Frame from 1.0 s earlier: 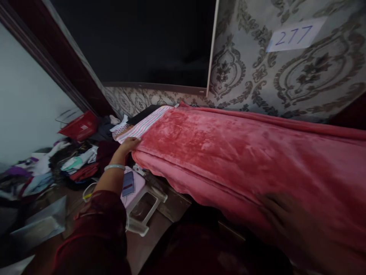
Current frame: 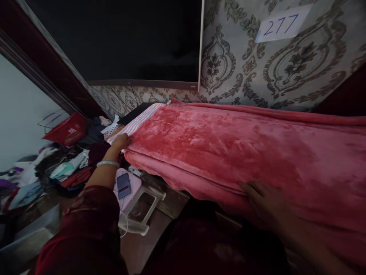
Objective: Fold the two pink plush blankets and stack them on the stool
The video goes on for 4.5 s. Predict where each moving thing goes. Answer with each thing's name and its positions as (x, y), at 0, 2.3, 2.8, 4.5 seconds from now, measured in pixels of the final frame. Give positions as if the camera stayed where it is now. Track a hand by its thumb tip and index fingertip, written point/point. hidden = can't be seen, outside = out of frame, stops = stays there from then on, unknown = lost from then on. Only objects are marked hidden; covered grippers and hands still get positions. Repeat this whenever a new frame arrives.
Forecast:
pink plush blanket: (269, 162) (250, 138) (248, 138) (277, 160)
right hand: (252, 194)/(238, 185) (215, 145)/(214, 135) (216, 146)/(215, 136) (217, 141)/(217, 132)

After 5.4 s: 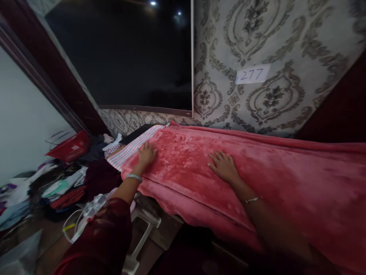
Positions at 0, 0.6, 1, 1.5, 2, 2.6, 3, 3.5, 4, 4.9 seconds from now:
pink plush blanket: (252, 180) (232, 180) (232, 177) (231, 179) (240, 176) (238, 179) (239, 178) (233, 178) (231, 170) (236, 166)
left hand: (157, 150)/(154, 144) (191, 148)/(189, 142) (191, 147)/(189, 141) (192, 147)/(190, 142) (194, 149)/(193, 142) (194, 148)/(192, 142) (201, 145)/(197, 139) (261, 165)/(259, 155) (258, 162)/(258, 153) (258, 160)/(258, 152)
right hand: (209, 163)/(210, 155) (219, 168)/(215, 155) (220, 167)/(216, 156) (243, 165)/(241, 156) (280, 168)/(280, 160) (263, 197)/(262, 181) (262, 196)/(260, 181) (260, 195)/(258, 179) (259, 194)/(259, 176) outside

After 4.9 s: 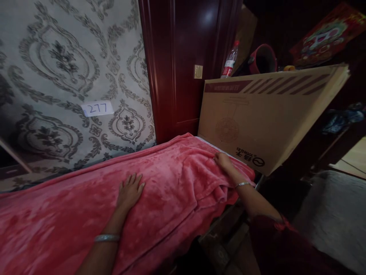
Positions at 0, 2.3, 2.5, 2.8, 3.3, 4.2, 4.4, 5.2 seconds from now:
pink plush blanket: (126, 205) (135, 198) (136, 194) (135, 194) (127, 204) (125, 205) (125, 206) (120, 204)
right hand: (215, 158)/(213, 157) (220, 108)/(221, 111) (217, 110)/(217, 113) (207, 125)/(207, 119) unknown

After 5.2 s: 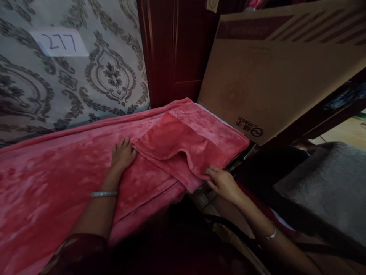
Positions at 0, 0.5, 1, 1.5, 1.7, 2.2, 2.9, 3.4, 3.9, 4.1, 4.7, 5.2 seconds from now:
pink plush blanket: (112, 167) (109, 168) (109, 169) (110, 173) (107, 176) (104, 177) (103, 181) (103, 180) (101, 178) (101, 176) (101, 176) (100, 172)
left hand: (135, 149)/(134, 144) (135, 148)/(134, 143) (135, 148)/(135, 143) (135, 149)/(134, 142) (132, 148)/(131, 137) (127, 145)/(130, 143) (125, 147)/(128, 144) (156, 164)/(160, 156) unknown
right hand: (209, 179)/(205, 180) (201, 188)/(194, 180) (191, 192)/(193, 177) (210, 186)/(204, 180) (212, 184)/(207, 178) (214, 188)/(208, 182) (221, 190)/(215, 187) (213, 194)/(207, 189) (215, 193)/(207, 188) (214, 195)/(206, 188) (218, 197)/(209, 192) (217, 200)/(210, 194)

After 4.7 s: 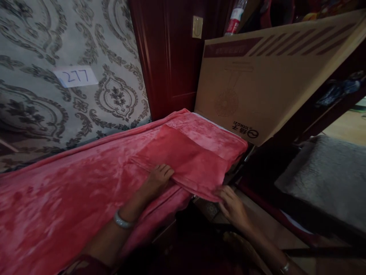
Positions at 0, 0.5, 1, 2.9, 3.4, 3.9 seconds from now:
pink plush blanket: (112, 186) (111, 183) (128, 180) (148, 154) (147, 158) (153, 159)
left hand: (170, 175)/(174, 175) (171, 176)/(174, 177) (174, 176)/(175, 176) (156, 171)/(160, 156) (155, 138)/(153, 132) (149, 136)/(146, 139)
right hand: (223, 199)/(213, 195) (222, 203)/(215, 198) (224, 199)/(224, 199) unknown

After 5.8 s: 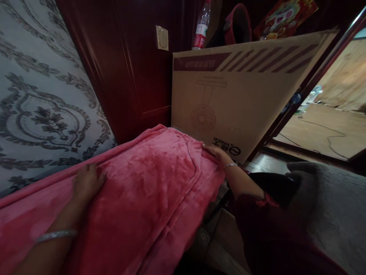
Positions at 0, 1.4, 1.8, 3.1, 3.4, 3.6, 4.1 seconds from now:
pink plush blanket: (112, 210) (99, 216) (101, 215) (97, 217) (96, 221) (97, 217) (107, 205)
left hand: (105, 167)/(98, 164) (137, 257)/(149, 241) (138, 254)/(143, 239) outside/(149, 249) (139, 263)/(148, 243) (161, 224)/(169, 211) unknown

